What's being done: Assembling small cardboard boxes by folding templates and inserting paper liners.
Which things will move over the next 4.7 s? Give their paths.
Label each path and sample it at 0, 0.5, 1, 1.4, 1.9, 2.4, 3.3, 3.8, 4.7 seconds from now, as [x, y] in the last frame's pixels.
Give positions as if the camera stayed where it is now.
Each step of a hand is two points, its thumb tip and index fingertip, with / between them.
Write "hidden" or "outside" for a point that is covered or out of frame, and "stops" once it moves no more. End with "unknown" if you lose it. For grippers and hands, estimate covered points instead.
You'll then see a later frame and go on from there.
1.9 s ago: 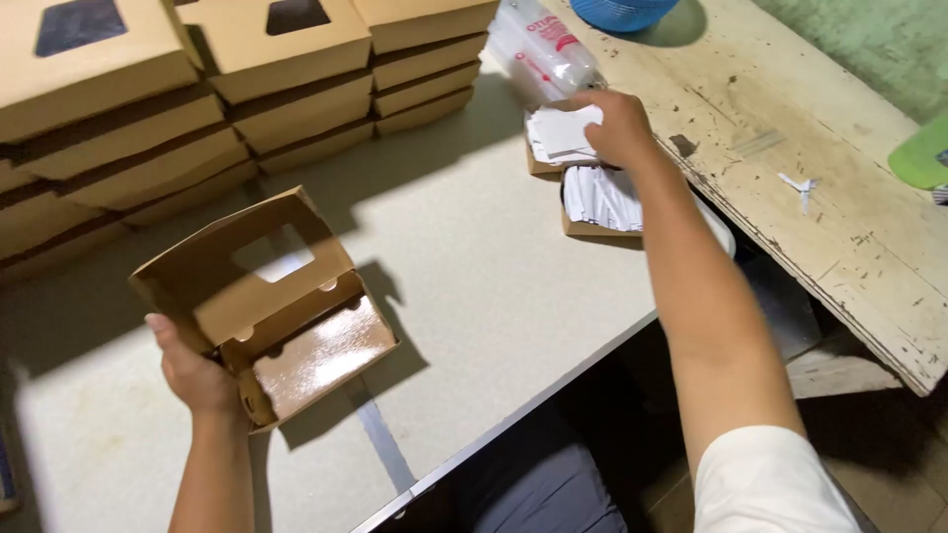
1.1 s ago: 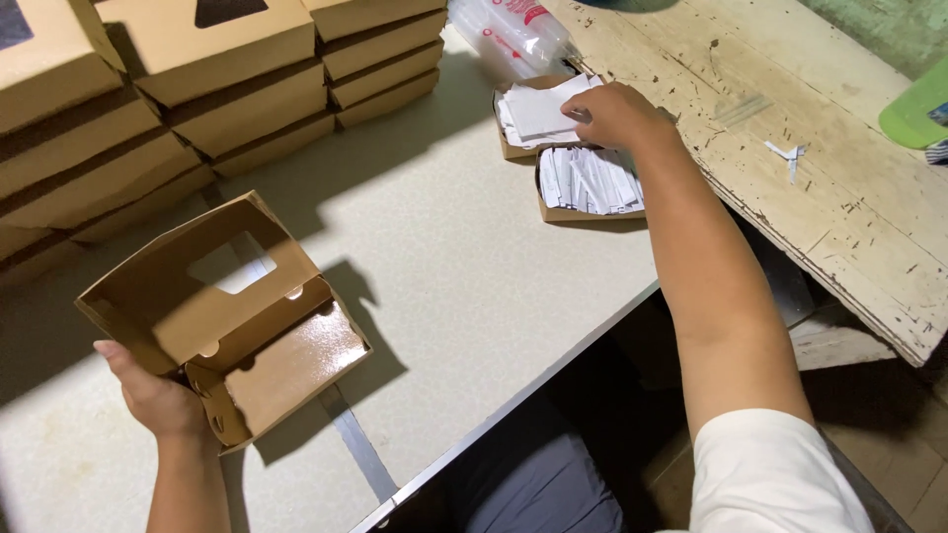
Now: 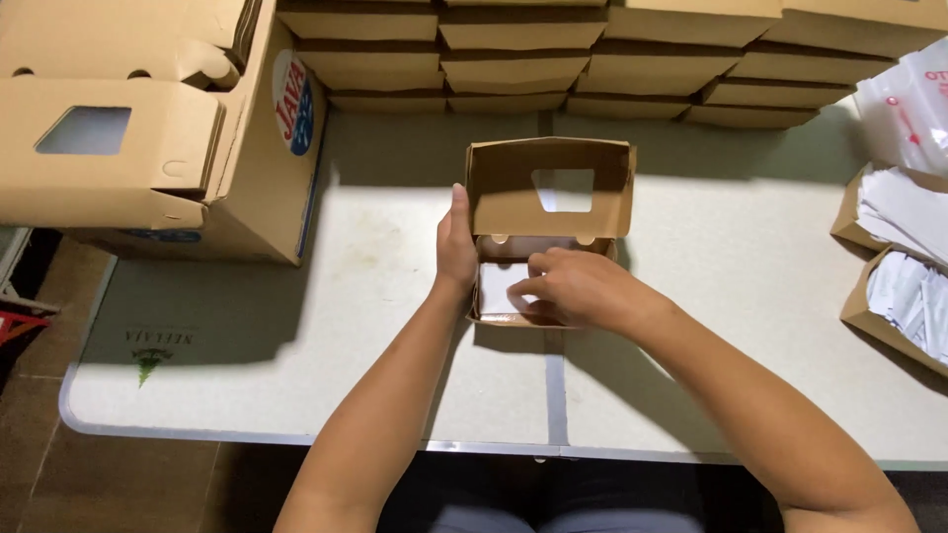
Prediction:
assembled brown cardboard box with window: [548, 234] [548, 237] [534, 232] [537, 229] [532, 228] [544, 236] [553, 227] [565, 244] [552, 225]
white paper liner sheet: [505, 289] [545, 287] [542, 289] [546, 287] [538, 289] [536, 289] [532, 281] [541, 266] hidden
narrow white paper strip: hidden hidden hidden outside outside [561, 259] [574, 281] [594, 262] hidden
left hand: [456, 192]/[497, 196] [481, 178]/[513, 191] [474, 191]/[490, 179] [479, 190]/[493, 179] [467, 190]/[494, 186] [471, 185]/[509, 193] [499, 204]/[495, 185] [475, 244]/[510, 205] [527, 262]/[496, 185]
right hand: [528, 312]/[521, 299] [660, 276]/[654, 260] outside outside outside [591, 270]/[599, 273] [607, 220]/[613, 194] [636, 237]/[633, 202] [568, 275]/[567, 211]

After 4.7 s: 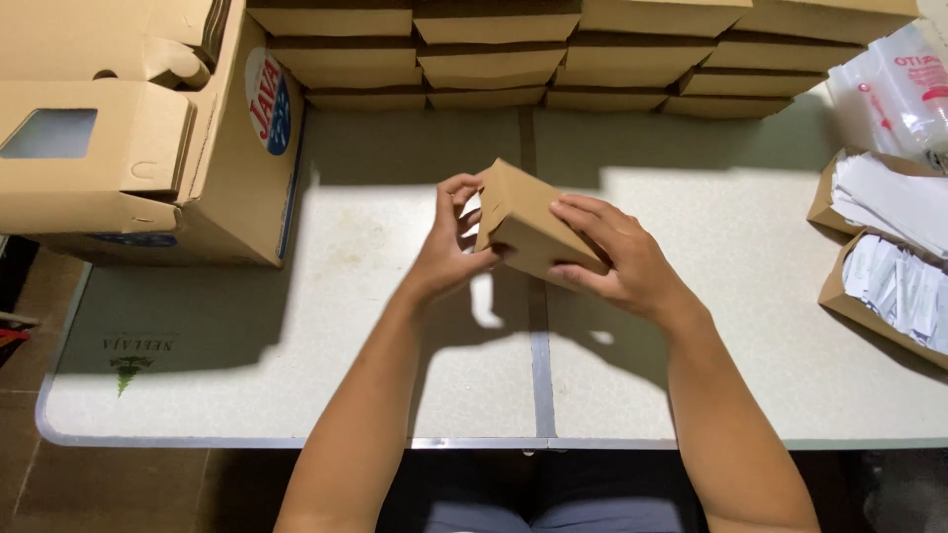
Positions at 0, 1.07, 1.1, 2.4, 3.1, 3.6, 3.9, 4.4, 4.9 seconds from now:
assembled brown cardboard box with window: [536, 222] [540, 177] [541, 175] [539, 185] [545, 186] [646, 71] outside outside outside
left hand: [513, 259]/[479, 183] [482, 197]/[486, 185] [491, 200]/[491, 187] [563, 244]/[556, 188] [488, 204]/[466, 163] [491, 198]/[492, 183] [514, 220]/[518, 210] [515, 225]/[519, 215] [508, 221]/[513, 213]
right hand: [553, 271]/[550, 207] [580, 212]/[613, 179] [586, 208]/[614, 181] [596, 215]/[633, 171] [625, 193]/[636, 172] [744, 92]/[772, 75] outside outside [653, 13]/outside

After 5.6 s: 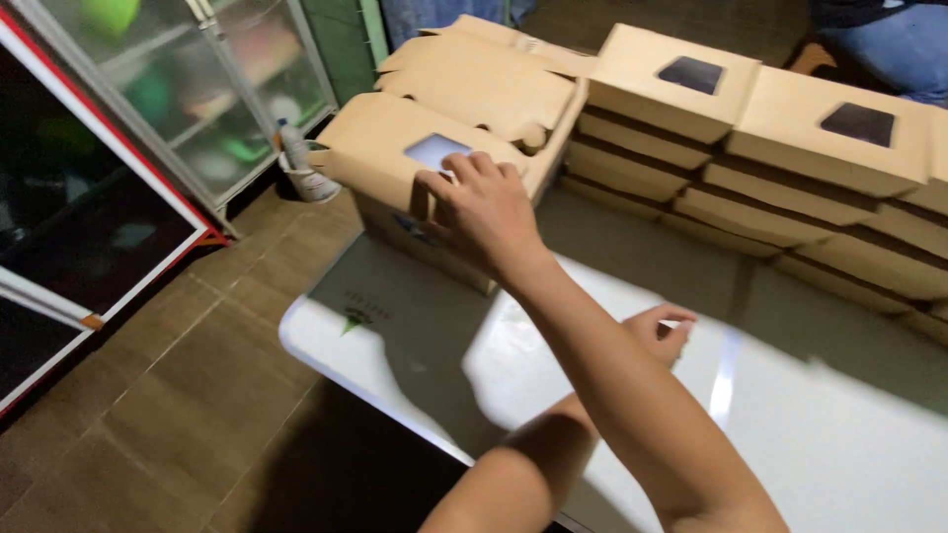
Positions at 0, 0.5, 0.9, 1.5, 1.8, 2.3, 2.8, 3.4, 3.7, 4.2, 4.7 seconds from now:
brown cardboard box template with window: [452, 118] [444, 108] [468, 27] [848, 355] [739, 464] [726, 467] [712, 458] [715, 465] stops
left hand: [689, 329]/[695, 320] [690, 325]/[700, 317] [650, 349]/[663, 346] [663, 323]/[671, 316] [683, 310]/[690, 309] [688, 335]/[693, 311] [685, 330]/[688, 309] [699, 346]/[691, 325] [703, 345]/[695, 324] [699, 343]/[686, 327] [708, 334]/[707, 335]
right hand: [432, 231]/[424, 179] [442, 208]/[445, 191] [562, 66]/[548, 74] outside [879, 399]/[868, 373] [787, 353]/[788, 336] [722, 327]/[720, 320] [711, 350]/[707, 344] [708, 353]/[704, 350] [712, 355]/[709, 352] [714, 352]/[712, 340]

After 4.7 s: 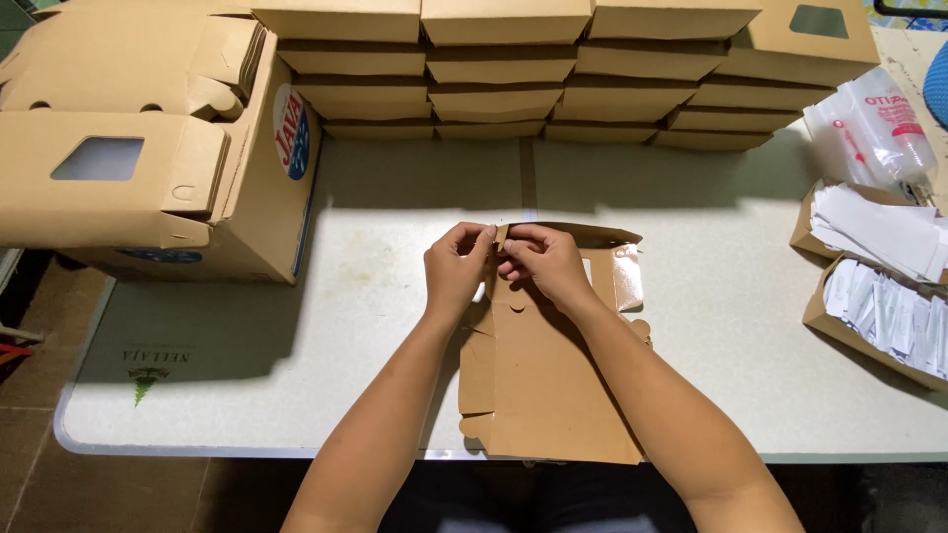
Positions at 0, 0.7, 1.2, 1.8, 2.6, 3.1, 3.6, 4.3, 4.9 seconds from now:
left hand: [491, 231]/[493, 232] [496, 234]/[493, 229] [503, 242]/[497, 220] [497, 256]/[502, 215] [486, 247]/[480, 213] [480, 240]/[476, 226] [484, 245]/[478, 224] [486, 237]/[471, 234] [472, 233]/[470, 232]
right hand: [505, 244]/[505, 233] [509, 241]/[505, 240] [509, 243]/[505, 245] [500, 246]/[500, 248] [511, 250]/[496, 237] [609, 233]/[625, 212] [597, 231]/[596, 217] [588, 229]/[587, 216] [605, 228]/[599, 212]

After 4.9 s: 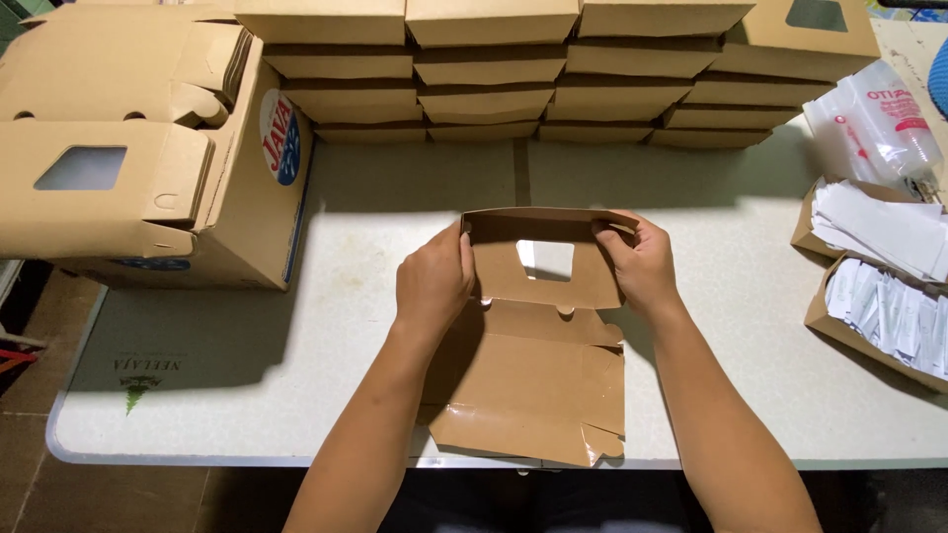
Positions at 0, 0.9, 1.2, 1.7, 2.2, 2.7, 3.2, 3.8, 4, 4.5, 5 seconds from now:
brown cardboard box template with window: [533, 330] [527, 333] [541, 317] [561, 321] [555, 321] [554, 317] [554, 321] [552, 325] stops
left hand: [461, 239]/[460, 238] [443, 244]/[437, 254] [538, 227]/[518, 255] [606, 219]/[604, 226] [590, 222]/[583, 215] [597, 223]/[596, 219] [593, 224]/[591, 224] [579, 219]/[583, 220] [578, 224]/[578, 224] [576, 227]/[578, 232] [575, 226]/[576, 231]

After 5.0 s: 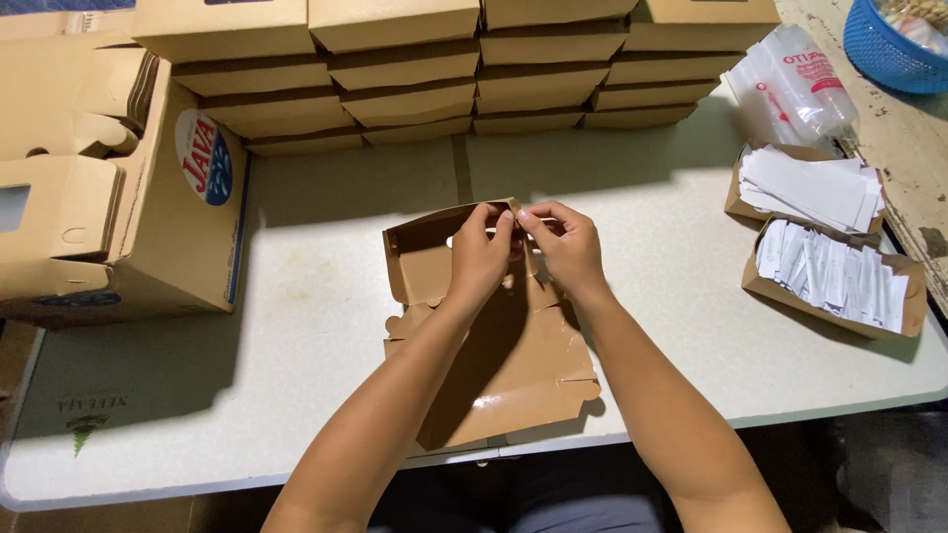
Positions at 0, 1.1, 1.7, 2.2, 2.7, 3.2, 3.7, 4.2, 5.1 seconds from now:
brown cardboard box template with window: [496, 318] [476, 309] [503, 305] [495, 301] [479, 264] [471, 240] [484, 245] [488, 234] [503, 214]
left hand: [506, 213]/[511, 218] [501, 243]/[533, 209] [433, 238]/[415, 191] [426, 236]/[408, 205] [382, 221]/[359, 203] [358, 216]/[346, 216] [424, 248]/[384, 216] [422, 245]/[386, 210] [417, 233]/[448, 241]
right hand: [521, 214]/[520, 215] [540, 212]/[552, 212] [552, 208]/[556, 211] [547, 204]/[549, 209] [528, 214]/[541, 201] [564, 221]/[564, 191] [576, 230]/[588, 198] [448, 300]/[457, 287] [468, 260]/[470, 250]

